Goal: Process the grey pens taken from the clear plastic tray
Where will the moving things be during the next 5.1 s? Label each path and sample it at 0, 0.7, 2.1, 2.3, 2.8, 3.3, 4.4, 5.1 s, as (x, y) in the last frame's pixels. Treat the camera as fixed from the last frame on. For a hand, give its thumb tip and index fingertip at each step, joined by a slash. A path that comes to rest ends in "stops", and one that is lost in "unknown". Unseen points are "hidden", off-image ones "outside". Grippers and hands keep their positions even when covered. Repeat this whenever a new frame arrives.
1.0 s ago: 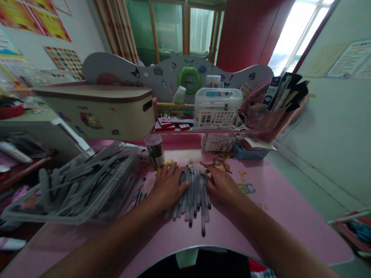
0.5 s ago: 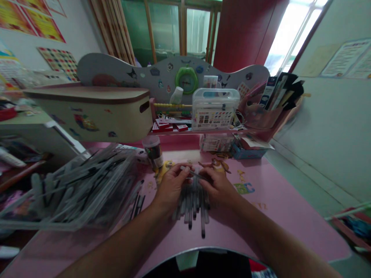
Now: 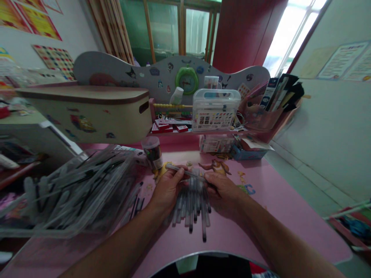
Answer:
grey translucent pen: (184, 172) (180, 193) (190, 180) (190, 179) (183, 171) (180, 200) (185, 175) (184, 175)
left hand: (186, 167)/(185, 169) (195, 177)/(195, 184) (199, 181)/(199, 184) (198, 179)/(198, 183) (193, 173)/(191, 172) (200, 186)/(198, 185) (192, 170)/(192, 172) (191, 171)/(193, 173)
right hand: (204, 175)/(208, 185) (201, 182)/(196, 182) (196, 187)/(192, 196) (196, 186)/(194, 198) (195, 184)/(191, 187) (201, 177)/(205, 187) (204, 171)/(208, 180) (205, 171)/(205, 178)

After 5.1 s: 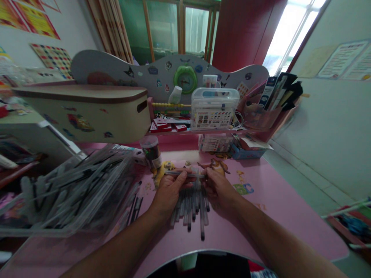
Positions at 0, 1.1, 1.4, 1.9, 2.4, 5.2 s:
grey translucent pen: (183, 174) (182, 174) (170, 170) (153, 166) (185, 190) hidden
left hand: (189, 170)/(192, 172) (187, 169)/(190, 173) (169, 161)/(175, 165) (164, 165)/(164, 161) (181, 172)/(184, 176) unknown
right hand: (204, 170)/(204, 177) (203, 177)/(203, 176) (199, 181)/(205, 183) (207, 179)/(211, 180) (203, 173)/(202, 175) (207, 180)/(204, 182)

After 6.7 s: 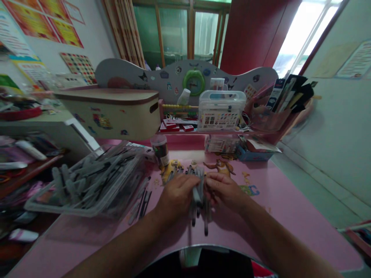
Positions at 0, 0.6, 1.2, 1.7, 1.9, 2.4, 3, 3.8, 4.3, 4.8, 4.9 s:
grey translucent pen: (201, 191) (189, 181) (188, 180) (186, 205) (183, 202) (183, 182) (181, 178) (182, 179) (180, 178) (177, 173) (178, 175)
left hand: (198, 187)/(203, 184) (196, 180)/(194, 183) (192, 177)/(192, 182) (200, 190)/(202, 189) (197, 185)/(200, 186) (194, 180)/(196, 178) (190, 174)/(192, 175) (191, 176)/(193, 177) (190, 175)/(192, 175) (182, 168)/(185, 172) (185, 170)/(188, 176)
right hand: (204, 184)/(204, 188) (195, 189)/(191, 193) (193, 191)/(191, 194) (202, 176)/(205, 189) (203, 175)/(206, 190) (205, 171)/(211, 184) (202, 177)/(206, 187) (202, 178)/(205, 182) (203, 177)/(203, 177) (206, 182)/(208, 177) (206, 183)/(204, 179)

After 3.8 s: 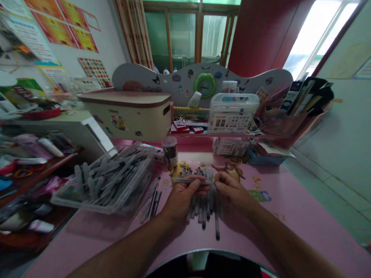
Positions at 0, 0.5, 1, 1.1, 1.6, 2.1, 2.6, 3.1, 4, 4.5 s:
grey translucent pen: (193, 181) (192, 180) (189, 175) (189, 177) (172, 171) (194, 194) (205, 212) (205, 198) hidden hidden
left hand: (203, 179)/(204, 180) (202, 177)/(202, 178) (194, 170)/(195, 175) (196, 172)/(199, 178) (178, 168)/(179, 166) (192, 175)/(194, 183) (207, 188)/(207, 187) (203, 184)/(205, 184) (117, 153)/(115, 148) (119, 162)/(123, 155)
right hand: (214, 181)/(216, 185) (215, 181)/(214, 180) (218, 186)/(219, 180) (218, 186)/(215, 182) (228, 194)/(232, 195) (215, 181)/(212, 185) (204, 197)/(200, 197) (222, 184)/(217, 174) (220, 180)/(215, 176) (220, 179)/(216, 175)

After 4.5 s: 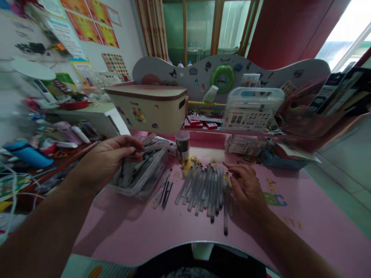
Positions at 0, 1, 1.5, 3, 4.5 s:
grey translucent pen: hidden hidden (224, 180) (210, 178) (204, 201)
left hand: (138, 151)/(141, 145) (209, 200)/(230, 198) (225, 182)/(222, 172) (223, 183)/(221, 183) (223, 188)/(218, 186)
right hand: (232, 177)/(228, 172) (230, 184)/(232, 189) (228, 182)/(232, 184) (223, 187)/(218, 195) (228, 176)/(230, 189)

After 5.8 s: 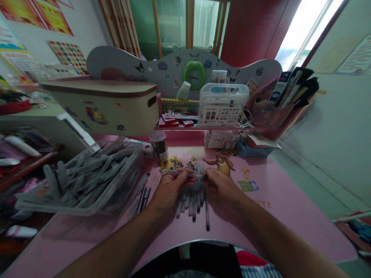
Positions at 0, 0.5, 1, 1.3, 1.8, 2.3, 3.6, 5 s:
grey translucent pen: (181, 174) (181, 175) (178, 171) (179, 172) (155, 165) (183, 188) (76, 156) hidden
thin black pen refill: hidden hidden hidden hidden (200, 160) (203, 186) hidden hidden
left hand: (191, 171)/(193, 173) (191, 171)/(193, 173) (185, 165)/(186, 168) (184, 169)/(189, 174) (158, 159)/(160, 155) (186, 174)/(187, 178) (108, 157)/(106, 150) unknown
right hand: (204, 171)/(204, 178) (202, 174)/(203, 182) (202, 175)/(207, 177) (203, 177)/(202, 178) (206, 167)/(212, 173) (205, 174)/(202, 173) (208, 176)/(204, 175) (208, 191)/(211, 195)

